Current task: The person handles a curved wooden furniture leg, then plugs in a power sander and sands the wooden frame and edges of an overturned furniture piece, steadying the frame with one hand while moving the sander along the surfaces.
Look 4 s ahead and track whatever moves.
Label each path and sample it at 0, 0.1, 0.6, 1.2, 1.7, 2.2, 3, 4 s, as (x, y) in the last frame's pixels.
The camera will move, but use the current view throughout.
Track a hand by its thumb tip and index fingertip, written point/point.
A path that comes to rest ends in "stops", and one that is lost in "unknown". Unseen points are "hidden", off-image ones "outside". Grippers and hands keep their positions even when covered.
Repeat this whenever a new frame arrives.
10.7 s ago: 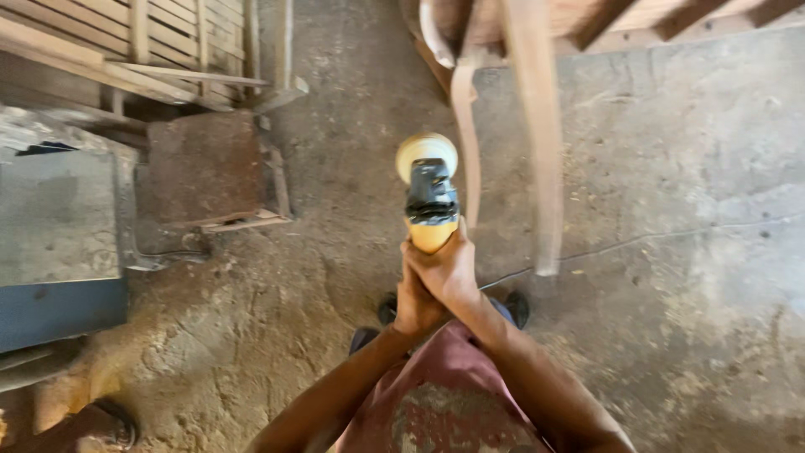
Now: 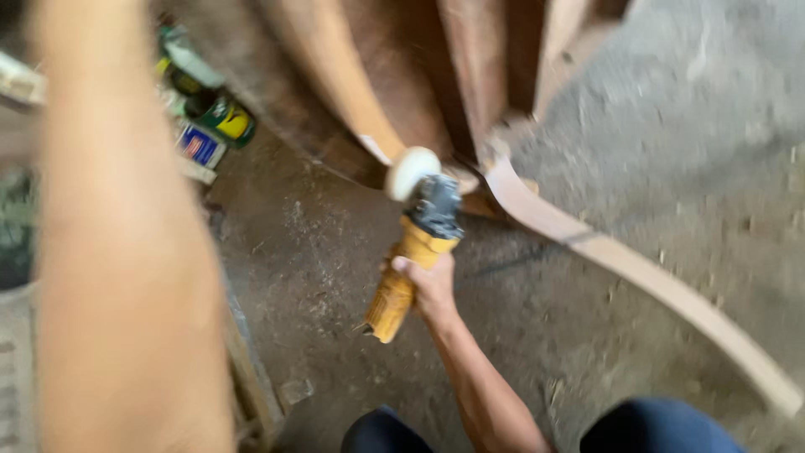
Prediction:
yellow angle grinder with sanding disc: (419, 245) (417, 248) (438, 246) (435, 223) (400, 132) (382, 143) outside (479, 154)
right hand: (403, 262)/(409, 230) (400, 264)/(405, 233) (434, 244)/(423, 233) (418, 238)/(413, 201) (371, 160)/(374, 123) (352, 180)/(355, 140) (366, 32)/outside (434, 218)/(439, 166)

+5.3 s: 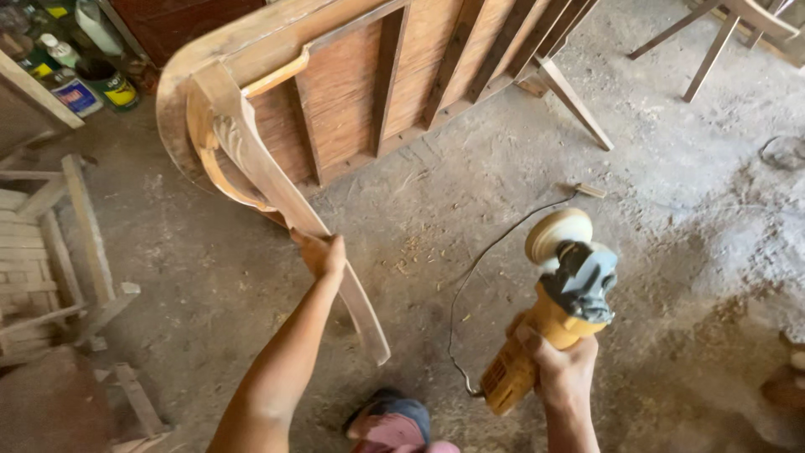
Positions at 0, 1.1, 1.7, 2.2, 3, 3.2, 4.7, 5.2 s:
yellow angle grinder with sanding disc: (557, 317) (515, 104) (408, 73) (339, 63) (381, 42) (341, 54) stops
left hand: (335, 236)/(288, 227) (310, 257)/(283, 262) (238, 170)/(198, 154) (209, 140)/(185, 134) (203, 139)/(179, 138) (204, 136)/(179, 138) (198, 132)/(172, 132) (208, 129)/(180, 129)
right hand: (524, 331)/(531, 309) (502, 123)/(494, 107) (404, 96)/(401, 79) (332, 83)/(336, 57) (370, 62)/(373, 36) (333, 74)/(337, 46) stops

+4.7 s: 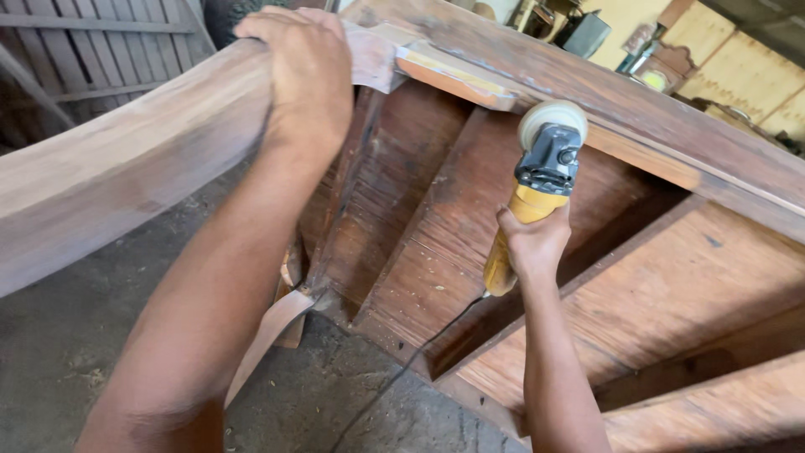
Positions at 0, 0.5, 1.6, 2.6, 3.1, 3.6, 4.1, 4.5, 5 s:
yellow angle grinder with sanding disc: (537, 199) (532, 192) (685, 272) outside (790, 332) outside outside hidden outside
black power cord: (402, 369) (402, 369) (402, 369) (402, 369) (402, 369) (402, 369) (402, 369) outside outside
left hand: (315, 47)/(293, 7) (325, 55)/(304, 12) (541, 147)/(582, 95) (545, 130)/(553, 112) (545, 133)/(555, 111) (542, 129)/(542, 118) outside outside outside
right hand: (505, 207)/(540, 188) (503, 200)/(538, 184) (648, 278)/(682, 260) (793, 365)/outside (746, 329)/(781, 317) outside outside unknown

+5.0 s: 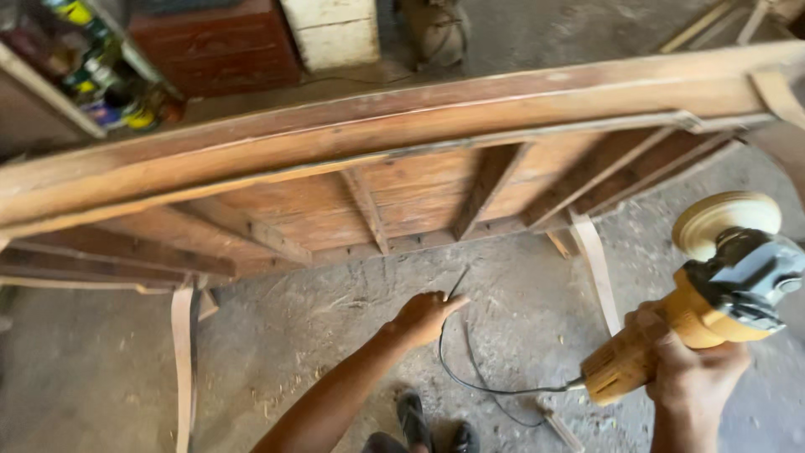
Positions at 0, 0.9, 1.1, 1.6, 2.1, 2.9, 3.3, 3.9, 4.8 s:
yellow angle grinder with sanding disc: (692, 315) (408, 181) (465, 172) (404, 180) (483, 169) (611, 169) (556, 161) (601, 156) (539, 164)
black power cord: (453, 371) (496, 262) stops
left hand: (437, 315)/(464, 300) (298, 140)/(295, 127) (293, 132)/(290, 123) (294, 127)/(290, 116) (293, 126)/(288, 117) (299, 129)/(281, 113) (420, 107)/(419, 95) (399, 99)/(397, 85) (400, 102)/(399, 88)
right hand: (654, 315)/(673, 296) (394, 200)/(410, 176) (442, 184)/(458, 166) (385, 197)/(401, 170) (458, 180)/(469, 167) (583, 172)/(598, 161) (533, 173)/(552, 155) (579, 163)/(594, 150) (518, 176)/(535, 156)

